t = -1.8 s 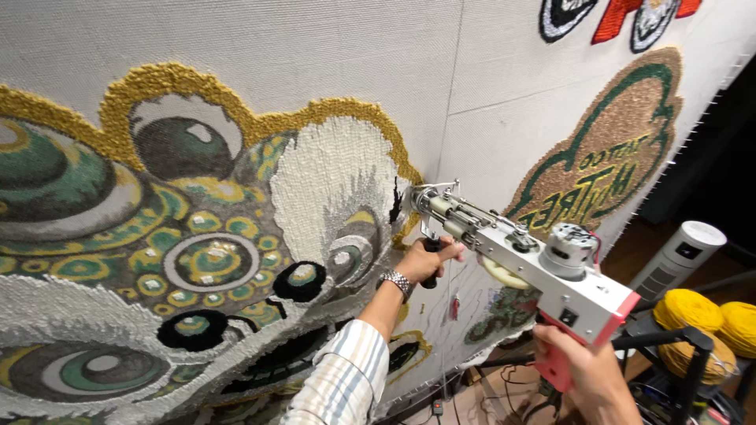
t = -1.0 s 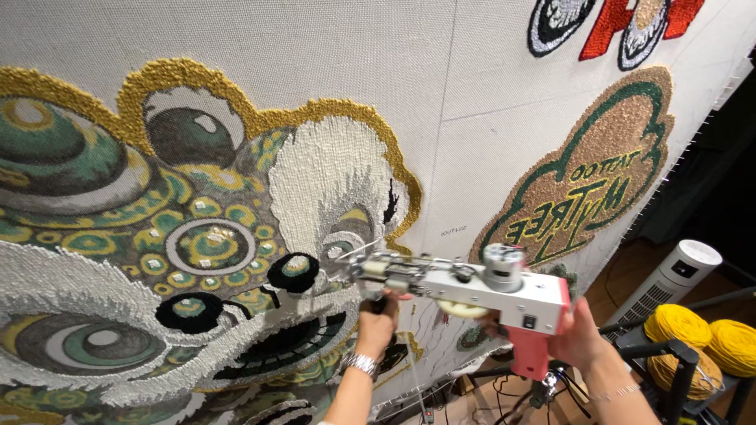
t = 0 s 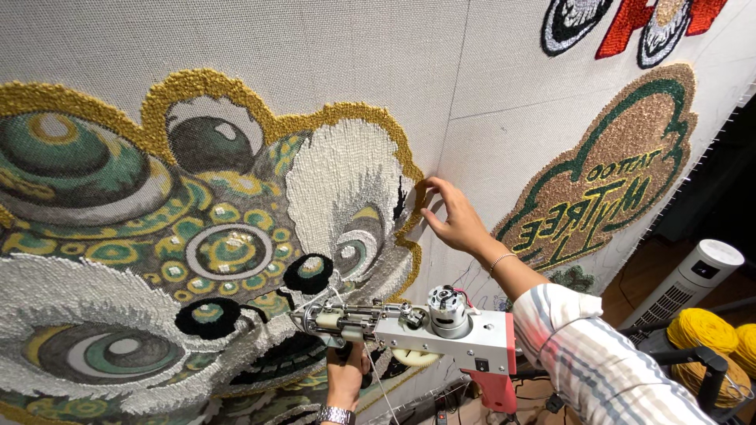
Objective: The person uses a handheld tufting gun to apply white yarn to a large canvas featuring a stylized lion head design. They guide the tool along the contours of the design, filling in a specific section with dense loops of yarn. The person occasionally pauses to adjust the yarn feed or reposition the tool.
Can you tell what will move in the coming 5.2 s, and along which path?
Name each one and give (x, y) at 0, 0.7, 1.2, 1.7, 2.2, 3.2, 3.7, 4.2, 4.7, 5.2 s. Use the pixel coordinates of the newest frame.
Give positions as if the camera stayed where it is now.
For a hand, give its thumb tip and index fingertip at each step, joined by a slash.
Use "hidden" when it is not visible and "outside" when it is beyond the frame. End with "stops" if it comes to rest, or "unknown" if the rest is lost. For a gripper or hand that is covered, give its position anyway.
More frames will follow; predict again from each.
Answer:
white and pink tufting gun: (423, 333) (417, 334) (441, 327) (491, 303) (321, 356) (362, 401) (405, 344) (418, 360) (442, 358) (465, 354)
white yarn strand: (380, 385) (380, 385) (380, 385) (435, 351) (440, 406) outside outside stops
left hand: (359, 336)/(365, 349) (358, 337)/(364, 354) (382, 329)/(385, 343) (426, 307)/(423, 315) (251, 360)/(247, 374) (294, 384)/(293, 395) (324, 352)/(336, 362) (338, 358)/(335, 357) (362, 366)/(361, 361) (385, 373)/(380, 375)
right hand: (423, 213)/(427, 180) (411, 250)/(404, 211) (443, 341)/(431, 295) (460, 412)/(459, 398) (619, 369)/(628, 365) (495, 274)/(485, 265) (503, 393)/(466, 352) (456, 398)/(447, 388) (481, 393)/(470, 386) (506, 388)/(496, 375)

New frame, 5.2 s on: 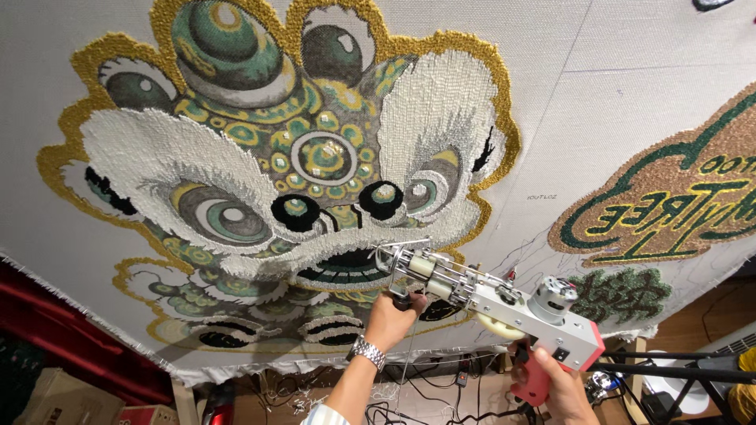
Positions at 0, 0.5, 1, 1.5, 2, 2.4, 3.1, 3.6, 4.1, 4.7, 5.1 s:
white and pink tufting gun: (506, 309) (519, 310) (501, 304) (432, 304) (402, 330) (398, 354) (362, 368) (324, 340) (311, 333) (300, 307) (298, 302)
left hand: (424, 302)/(420, 303) (426, 303)/(420, 309) (417, 311)/(411, 304) (347, 314)/(352, 307) (319, 350)/(326, 342) (309, 362)/(313, 359) (269, 352)/(275, 341) (255, 316)/(264, 322) (248, 310)/(254, 317) (255, 286)/(259, 290) (259, 277)/(256, 283)
right hand: (538, 351)/(530, 339) (557, 356)/(548, 345) (544, 344)/(517, 341) (474, 338)/(447, 346) (450, 368)/(440, 362) (450, 399)/(458, 375) (393, 403)/(402, 381) (336, 402)/(335, 392) (317, 392)/(313, 388) (292, 368)/(294, 364) (286, 357)/(289, 357)

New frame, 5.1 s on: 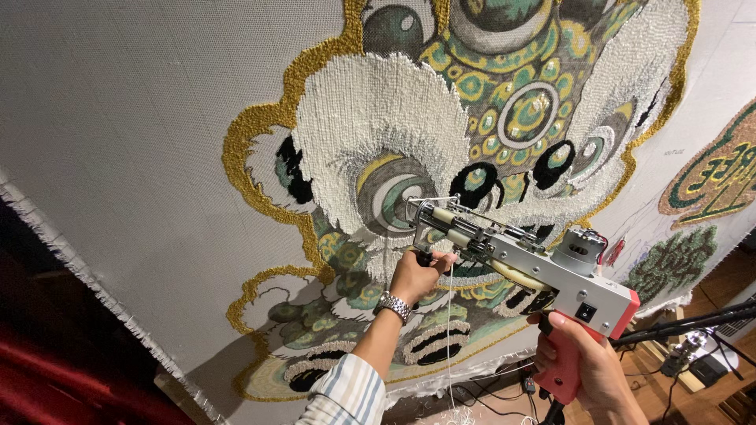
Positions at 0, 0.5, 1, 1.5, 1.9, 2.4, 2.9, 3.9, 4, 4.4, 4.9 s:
white and pink tufting gun: (530, 264) (527, 261) (529, 258) (505, 251) (471, 247) (466, 241) (471, 244) (538, 270) (544, 273) (533, 272) (525, 269)
left hand: (456, 256)/(444, 266) (452, 253)/(445, 265) (451, 252)/(444, 263) (437, 243)/(430, 249) (415, 228)/(405, 242) (410, 219)/(410, 231) (413, 217)/(410, 231) (459, 256)/(454, 261) (459, 259)/(454, 265) (450, 259)/(454, 262) (443, 263)/(445, 269)
right hand: (556, 317)/(536, 325) (549, 312)/(532, 319) (550, 309)/(531, 317) (517, 301)/(515, 306) (473, 296)/(474, 297) (467, 288)/(474, 303) (472, 294)/(473, 300) (561, 324)/(557, 324) (566, 330)/(557, 324) (554, 331)/(547, 329) (544, 325)/(521, 318)

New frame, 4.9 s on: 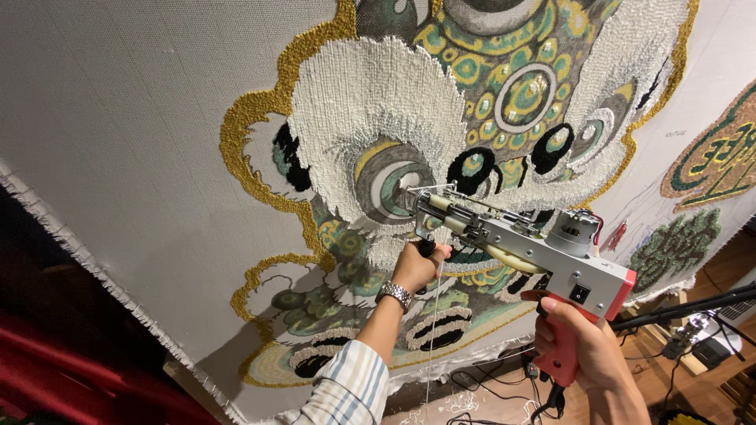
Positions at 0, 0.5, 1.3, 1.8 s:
white and pink tufting gun: (529, 249) (510, 237) (481, 224) (489, 222)
left hand: (447, 247)/(450, 253) (442, 235)/(439, 239) (422, 210)/(415, 224) (428, 211)/(422, 217)
right hand: (549, 302)/(526, 296) (521, 286)/(520, 290) (479, 269)/(483, 275) (488, 267)/(488, 268)

